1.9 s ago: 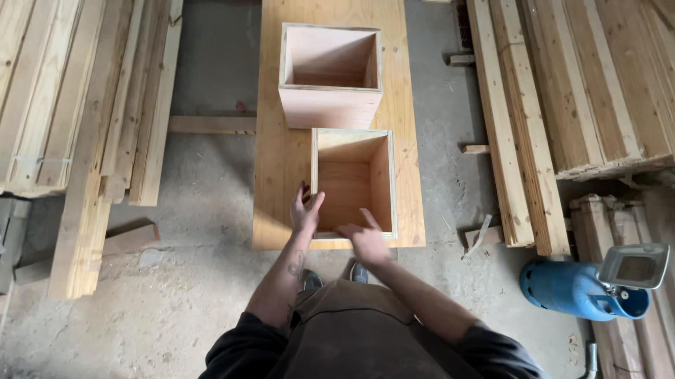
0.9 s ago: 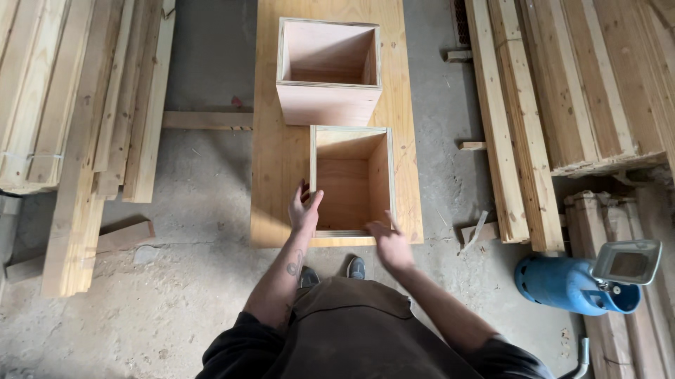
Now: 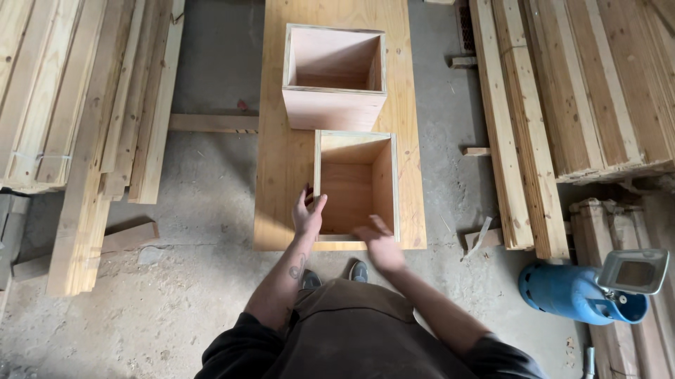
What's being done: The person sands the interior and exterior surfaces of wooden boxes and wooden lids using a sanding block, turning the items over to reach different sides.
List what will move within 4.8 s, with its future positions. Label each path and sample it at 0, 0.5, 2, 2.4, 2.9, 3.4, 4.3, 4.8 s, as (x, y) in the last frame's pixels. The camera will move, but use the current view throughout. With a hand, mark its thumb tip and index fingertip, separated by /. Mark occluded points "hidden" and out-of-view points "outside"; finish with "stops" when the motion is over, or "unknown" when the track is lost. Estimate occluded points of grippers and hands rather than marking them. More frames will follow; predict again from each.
small reddish sanding block: hidden hidden (383, 211) (384, 176) (382, 207) (390, 163) hidden hidden
left hand: (327, 194)/(308, 182) (326, 194)/(307, 182) (316, 192)/(309, 173) (314, 192)/(309, 173) (314, 192)/(308, 172) (317, 192)/(306, 170) (320, 206)/(309, 201) (320, 205)/(306, 198)
right hand: (368, 237)/(355, 231) (375, 236)/(363, 230) (389, 207)/(377, 212) (394, 180)/(384, 185) (388, 166)/(384, 165) (393, 167)/(392, 171) (350, 249)/(335, 249) (378, 224)/(375, 232)

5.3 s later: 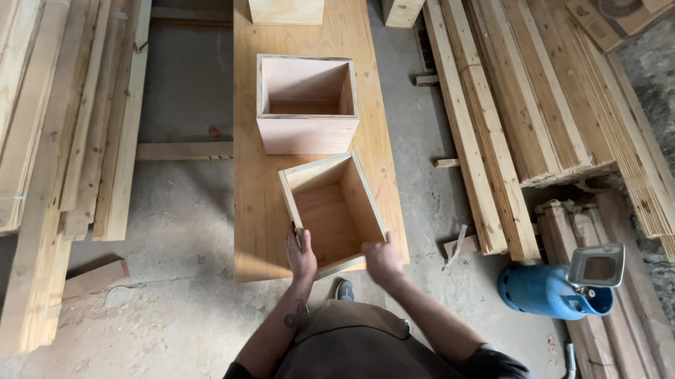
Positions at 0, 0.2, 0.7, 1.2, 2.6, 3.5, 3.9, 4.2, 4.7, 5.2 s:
open plywood box with orange-brown interior: (331, 216) (334, 214) (336, 214) (342, 216) (347, 216) stops
small reddish sanding block: hidden hidden (421, 242) (414, 239) (375, 247) (367, 249) (321, 249) (307, 246) (303, 249) (310, 245)
left hand: (306, 229)/(293, 222) (307, 231)/(289, 224) (312, 262)/(317, 226) (374, 267)/(345, 247) (334, 262)/(311, 208) (333, 263)/(310, 208) (327, 265)/(307, 206) (320, 262)/(298, 206) (321, 256)/(271, 212) (323, 256)/(274, 215)
right hand: (370, 255)/(366, 260) (331, 267)/(329, 270) (431, 245)/(427, 241) (424, 239)/(420, 235) (376, 246)/(378, 261) (366, 244)/(369, 255) (319, 246)/(320, 247) (304, 245)/(305, 249) (306, 249)/(311, 254) (319, 245)/(314, 251)

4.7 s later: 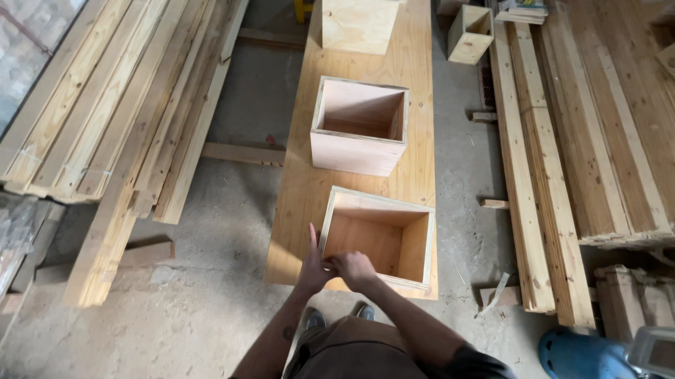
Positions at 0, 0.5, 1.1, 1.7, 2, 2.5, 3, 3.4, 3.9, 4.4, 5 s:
open plywood box with orange-brown interior: (377, 238) (377, 241) (379, 242) (376, 243) (377, 245) (376, 242) (375, 245) (372, 241) (367, 258) (374, 229) (379, 229)
small reddish sanding block: (330, 263) (337, 261) (363, 265) hidden hidden hidden hidden (392, 256) (420, 264) (426, 265) (369, 268)
left hand: (346, 273)/(307, 222) (347, 273)/(309, 226) (354, 276)/(312, 228) (350, 275)/(312, 228) (350, 276)/(313, 229) (349, 276)/(322, 230) (348, 277)/(322, 232) (308, 260)/(330, 241) (339, 290)/(338, 288) (395, 284)/(379, 270) (374, 286)/(339, 234)
right hand: (333, 264)/(337, 269) (346, 262)/(340, 267) (368, 268)/(355, 269) (402, 274)/(392, 278) (390, 272)/(379, 276) (400, 273)/(398, 281) (390, 272)/(391, 278) (401, 252)/(390, 247) (431, 260)/(422, 254) (439, 261)/(427, 254) (371, 266)/(370, 272)

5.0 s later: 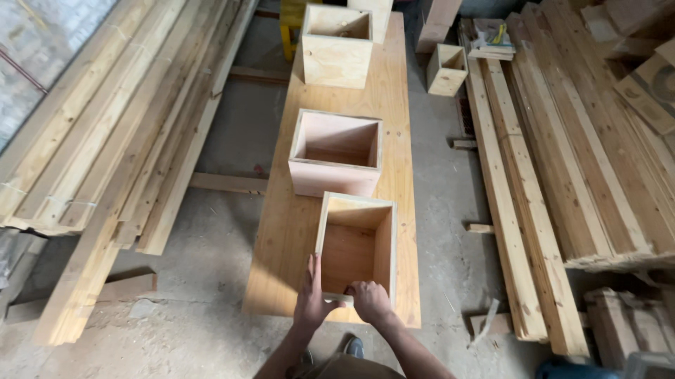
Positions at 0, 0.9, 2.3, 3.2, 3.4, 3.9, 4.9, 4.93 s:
small reddish sanding block: (350, 291) (327, 293) (343, 290) hidden hidden (419, 303) (420, 279) (414, 277)
left hand: (352, 307)/(317, 255) (343, 298)/(307, 253) (345, 299)/(313, 256) (349, 304)/(322, 256) (349, 303)/(329, 258) (347, 310)/(336, 290) (379, 287)/(378, 260) (369, 286)/(364, 250)
right hand: (352, 289)/(351, 294) (340, 293)/(331, 296) (349, 298)/(343, 295) (374, 296)/(369, 297) (381, 294)/(379, 294) (431, 299)/(424, 293) (426, 280)/(418, 271) (419, 279)/(410, 270)

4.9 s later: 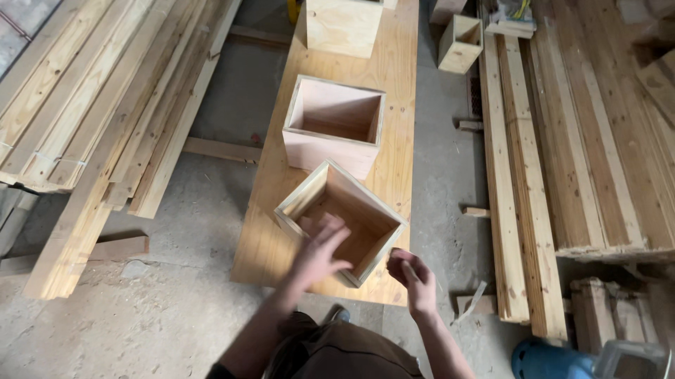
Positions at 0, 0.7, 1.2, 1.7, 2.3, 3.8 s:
open plywood box with orange-brown interior: (340, 221) (331, 230) (333, 227) (332, 229) (334, 229) (330, 233)
small reddish sanding block: (398, 261) (299, 246) (283, 239) (291, 244) (309, 249) (308, 255)
left hand: (350, 267)/(348, 231) (308, 263)/(283, 218) (303, 263)/(271, 206) (302, 263)/(275, 207) (303, 263)/(276, 209) (304, 270)/(272, 219)
right hand: (403, 263)/(394, 253) (298, 246)/(290, 247) (284, 240)/(281, 245) (288, 242)/(289, 246) (302, 249)/(304, 251) (301, 255)/(299, 257)

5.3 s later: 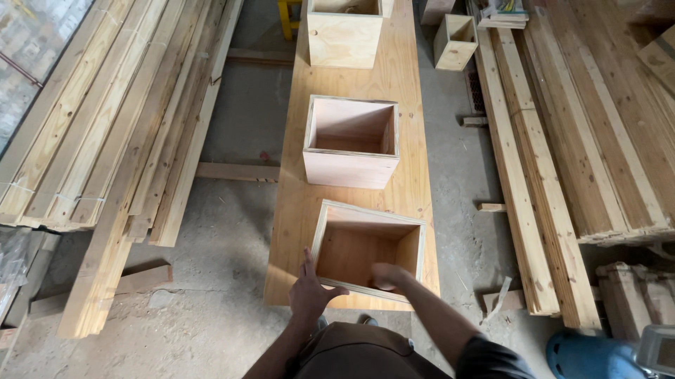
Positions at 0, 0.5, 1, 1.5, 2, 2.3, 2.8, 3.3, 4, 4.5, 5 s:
open plywood box with orange-brown interior: (367, 252) (365, 252) (358, 240) (361, 235) (361, 236) (363, 232) (355, 232) (356, 238) stops
small reddish sanding block: (376, 283) (393, 255) (364, 265) (345, 276) (373, 279) (367, 274) (351, 253) (345, 266) (332, 269) (385, 277) (450, 285)
left hand: (351, 290)/(304, 248) (343, 274)/(308, 285) (339, 243)/(300, 224) (326, 254)/(318, 219) (327, 252)/(320, 217) (333, 258)/(320, 233) (316, 218)/(283, 207) (315, 232)/(297, 211) (314, 230)/(301, 208) (317, 231)/(300, 210) (344, 282)/(339, 273)
right hand: (364, 284)/(369, 287) (396, 253)/(383, 252) (359, 268)/(356, 267) (343, 284)/(342, 282) (367, 276)/(366, 274) (357, 274)/(358, 274) (349, 255)/(350, 258) (346, 261)/(348, 260) (335, 271)/(331, 273) (380, 268)/(377, 265) (458, 283)/(446, 278)

